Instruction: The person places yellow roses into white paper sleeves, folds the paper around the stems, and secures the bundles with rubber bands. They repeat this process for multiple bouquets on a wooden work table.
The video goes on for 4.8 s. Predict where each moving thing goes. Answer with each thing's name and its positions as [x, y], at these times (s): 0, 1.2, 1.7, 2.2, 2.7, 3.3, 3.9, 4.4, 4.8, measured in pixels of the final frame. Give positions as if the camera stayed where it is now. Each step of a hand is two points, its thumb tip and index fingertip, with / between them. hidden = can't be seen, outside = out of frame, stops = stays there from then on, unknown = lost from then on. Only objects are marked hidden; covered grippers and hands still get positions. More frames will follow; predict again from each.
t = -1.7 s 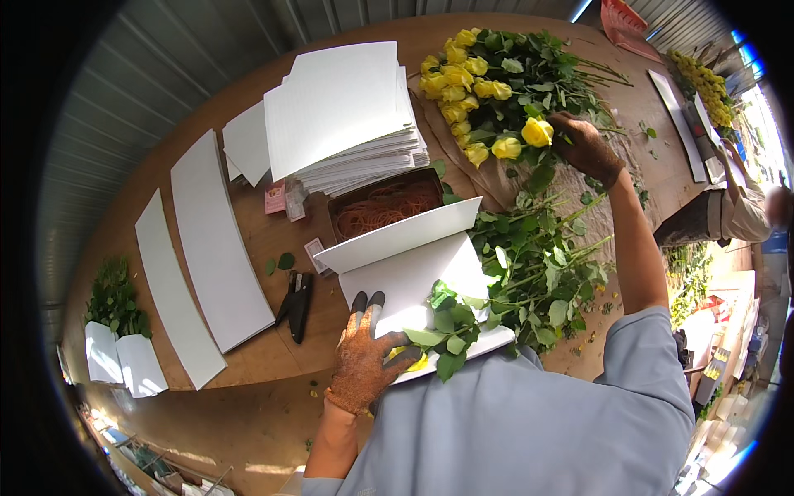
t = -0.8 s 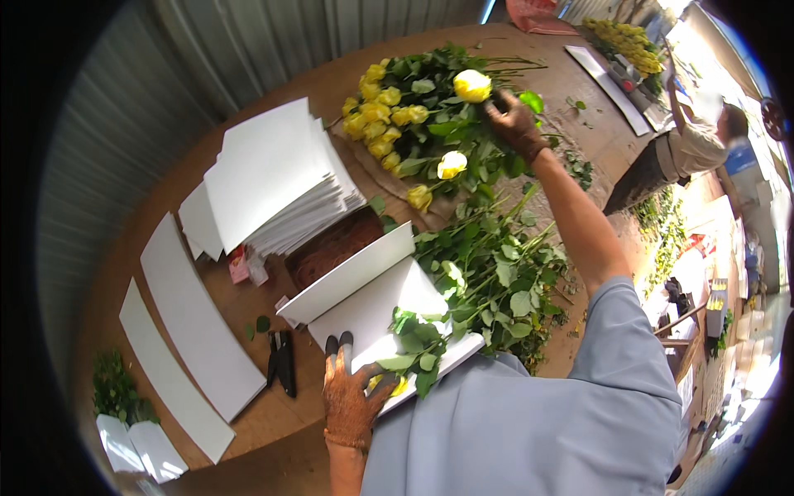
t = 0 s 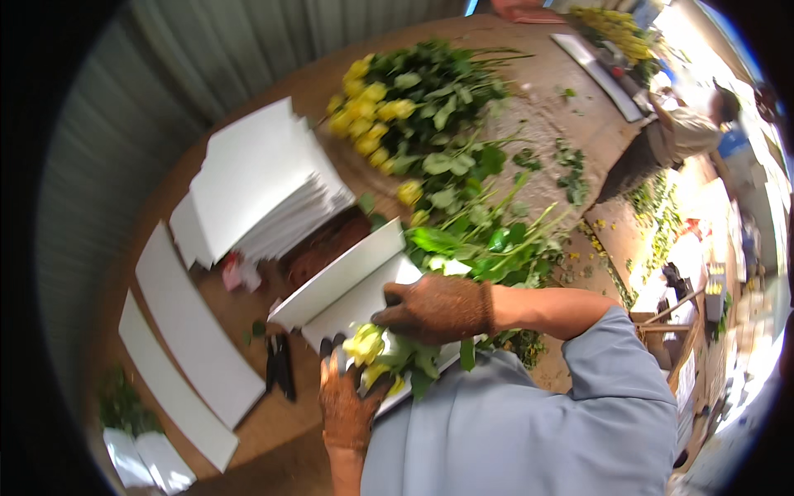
white corrugated paper sleeve: [354, 291] [358, 295] [362, 294] [355, 297] [349, 295] [358, 271] [348, 286] [352, 274] [350, 258]
yellow rose: hidden hidden [397, 196] [364, 351] hidden hidden hidden hidden hidden
yellow rose: hidden hidden hidden [371, 175] [381, 149] [343, 326] [336, 329] [337, 327] hidden
yellow rose: [409, 192] [409, 192] [409, 192] [409, 192] [409, 192] [409, 192] [412, 194] [396, 258] [335, 311]
left hand: [390, 381]/[369, 356] [387, 366]/[371, 354] [388, 366]/[374, 355] [385, 363]/[361, 334] [388, 359]/[363, 334] [391, 361]/[367, 334] [381, 365]/[360, 340] [388, 362]/[366, 337] [392, 363]/[366, 340]
right hand: [407, 335]/[380, 324] [433, 212]/[429, 203] [432, 198]/[411, 185] [403, 339]/[387, 334] [424, 145]/[411, 141] [387, 315]/[369, 311] [427, 181]/[418, 176] [430, 214]/[400, 203] [369, 301]/[357, 293]

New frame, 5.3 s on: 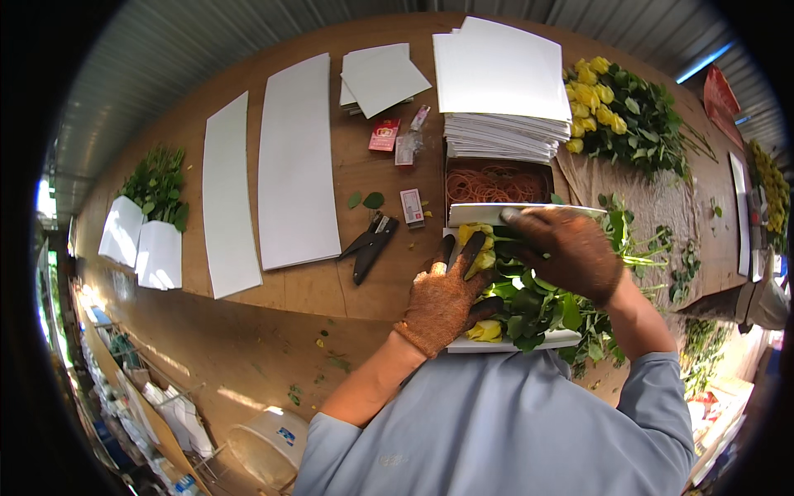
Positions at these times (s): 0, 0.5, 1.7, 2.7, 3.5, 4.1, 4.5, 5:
white corrugated paper sleeve: [496, 216] [512, 342] [510, 363] [522, 366] [519, 310] [507, 281] [500, 281] [512, 282]
white paper sheet: [502, 69] [513, 52] [509, 276] [475, 245] [476, 248] hidden hidden hidden
black stapler: [371, 244] [371, 244] [371, 244] [371, 244] [371, 244] [371, 244] [386, 231] [412, 280]
left hand: [491, 310]/[485, 275] [491, 307]/[494, 269] [486, 312]/[507, 256] [507, 291]/[501, 281] [478, 303]/[447, 249] [470, 303]/[456, 256] [391, 265]/[391, 221] [400, 308]/[417, 261]
right hand: [517, 252]/[510, 214] [595, 98]/[587, 63] [526, 257]/[519, 209] [509, 274]/[495, 263] [499, 293]/[501, 268] [508, 263]/[506, 236] [516, 278]/[505, 250] [502, 275]/[500, 250]

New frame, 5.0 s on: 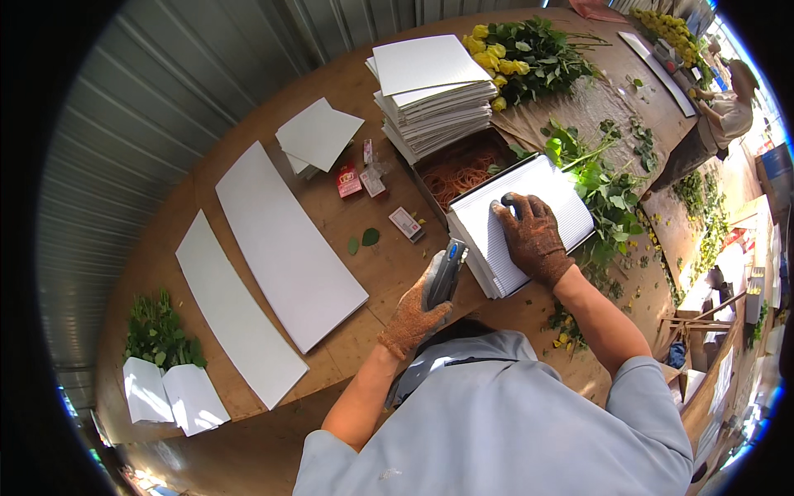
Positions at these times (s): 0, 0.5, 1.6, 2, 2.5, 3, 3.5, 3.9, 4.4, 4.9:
white corrugated paper sleeve: [521, 226] [520, 223] [513, 208] [513, 202] [502, 204] [507, 214] [520, 227] [523, 229] [522, 235] [515, 231]
black stapler: [444, 273] [442, 233] [440, 343] [449, 328] [447, 334] [448, 328] [463, 324] [460, 322] [453, 331] [409, 286]
left hand: [448, 305]/[437, 261] [436, 261]/[426, 239] [436, 214]/[433, 197] [438, 200]/[437, 191] [429, 208]/[426, 208] [427, 220]/[421, 208] [472, 284]/[518, 275] [475, 297]/[521, 279] [470, 272]/[512, 245] [436, 225]/[466, 210]
right hand: [511, 226]/[497, 206] [498, 230]/[490, 211] [442, 336]/[430, 323] [458, 319]/[443, 303] [460, 319]/[438, 310] [468, 313]/[451, 295] [481, 311]/[459, 291] [480, 306]/[449, 301] [459, 320]/[447, 308] [409, 275]/[398, 267]

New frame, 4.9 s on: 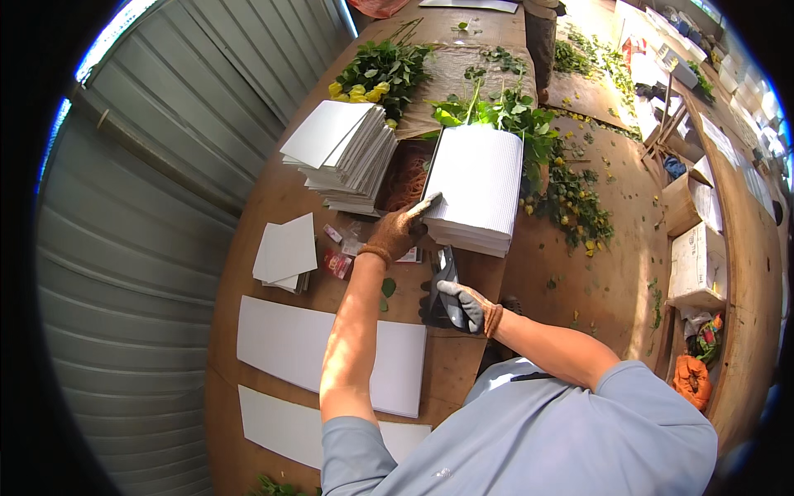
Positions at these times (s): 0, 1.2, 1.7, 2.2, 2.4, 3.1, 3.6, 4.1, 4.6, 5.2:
white corrugated paper sleeve: [475, 186] [471, 185] [461, 194] [472, 184] [473, 184] stops
black stapler: [444, 288] [430, 282] [498, 162] [470, 120] [471, 131] [420, 216] [440, 299] hidden hidden hidden
orange rubber band: hidden hidden hidden hidden hidden hidden [410, 181] [399, 168] [404, 148] [403, 129]
orange rubber band: hidden hidden hidden hidden hidden hidden hidden [409, 171] [413, 161] [398, 146]
left hand: [422, 233]/[432, 204] [421, 235]/[429, 203] [416, 244]/[422, 213] [515, 187]/[471, 160] [512, 184]/[467, 158] [445, 202]/[400, 204] [460, 298]/[426, 309] [432, 214]/[386, 222] [397, 167]/[385, 159] [390, 145]/[386, 151]
right hand: [437, 283]/[424, 288] [429, 291]/[417, 294] [526, 172]/[487, 175] [491, 118]/[480, 123] [493, 133]/[479, 134] [430, 165]/[416, 173] [407, 168]/[399, 171] [408, 155]/[399, 157] [414, 132]/[409, 141] [418, 110]/[417, 123]

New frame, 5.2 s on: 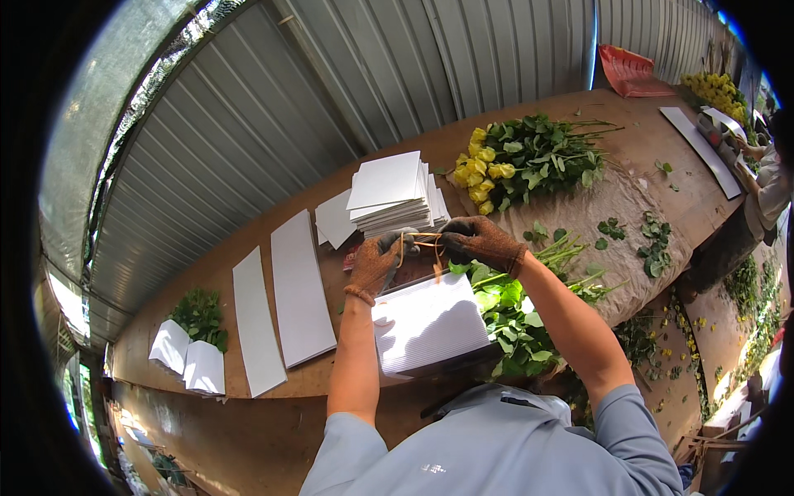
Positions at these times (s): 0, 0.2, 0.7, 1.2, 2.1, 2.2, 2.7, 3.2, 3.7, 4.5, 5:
white corrugated paper sleeve: [429, 322] [429, 322] [429, 322] [429, 322] [429, 322] [429, 322] [429, 322] [429, 322] [429, 322] [429, 322] [438, 341]
bunch of leafy yellow roses: [521, 310] [521, 310] [521, 310] [521, 310] [521, 310] [521, 310] [521, 310] [521, 310] [521, 310] [535, 295] [526, 300]
orange rubber band: [424, 238] [429, 248] [442, 245] [487, 282] [562, 377] [563, 376] [570, 370] [632, 348] [599, 304] hidden hidden
orange rubber band: [403, 248] [404, 239] [420, 260] [471, 279] [389, 324] [386, 313] [402, 261] hidden hidden hidden hidden
left hand: [401, 241]/[404, 240] [398, 236]/[407, 234] [421, 255]/[427, 246] [473, 285]/[470, 277] [387, 314]/[387, 302] [382, 307]/[384, 299] [386, 258]/[386, 248] [418, 270]/[421, 245] [565, 325]/[575, 275] [541, 281]/[534, 248] [547, 287]/[549, 272]
right hand: [442, 237]/[441, 244] [442, 238]/[441, 244] [464, 272]/[459, 239] [502, 289]/[492, 290] [572, 381]/[569, 390] [569, 376]/[565, 386] [579, 374]/[573, 386] [636, 354]/[629, 359] [601, 315]/[590, 316] [563, 317]/[559, 312] [560, 289]/[541, 289]

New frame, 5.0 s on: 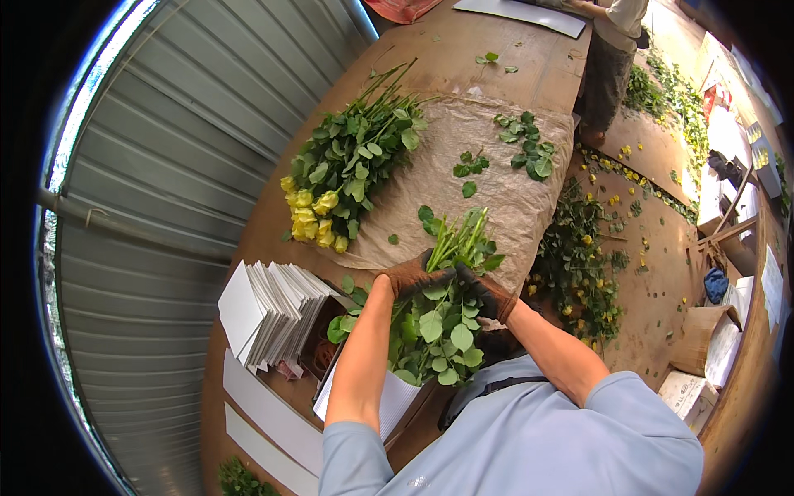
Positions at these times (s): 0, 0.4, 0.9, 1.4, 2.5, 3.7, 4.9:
white corrugated paper sleeve: [387, 397] [340, 388] [355, 402] [348, 399] [355, 407] [361, 410] [490, 236]
bunch of leafy yellow roses: [437, 298] [432, 303] [409, 319] [400, 323] [402, 325] [405, 322] [534, 136]
black stapler: [344, 439] [344, 439] [344, 439] [344, 439] [344, 439] [344, 439] [337, 421]
orange rubber band: hidden hidden hidden [434, 266] [435, 283] [442, 264] hidden
left hand: [446, 273]/[441, 251] [460, 308]/[430, 243] [451, 290]/[424, 269] [455, 292]/[425, 275] [440, 296]/[419, 281] [449, 279]/[418, 251] [336, 419]/[321, 417]
right hand: [460, 263]/[446, 272] [447, 284]/[433, 265] [475, 303]/[457, 292] [413, 248]/[410, 246] [471, 300]/[459, 295] [479, 294]/[471, 296] [553, 124]/[539, 128]

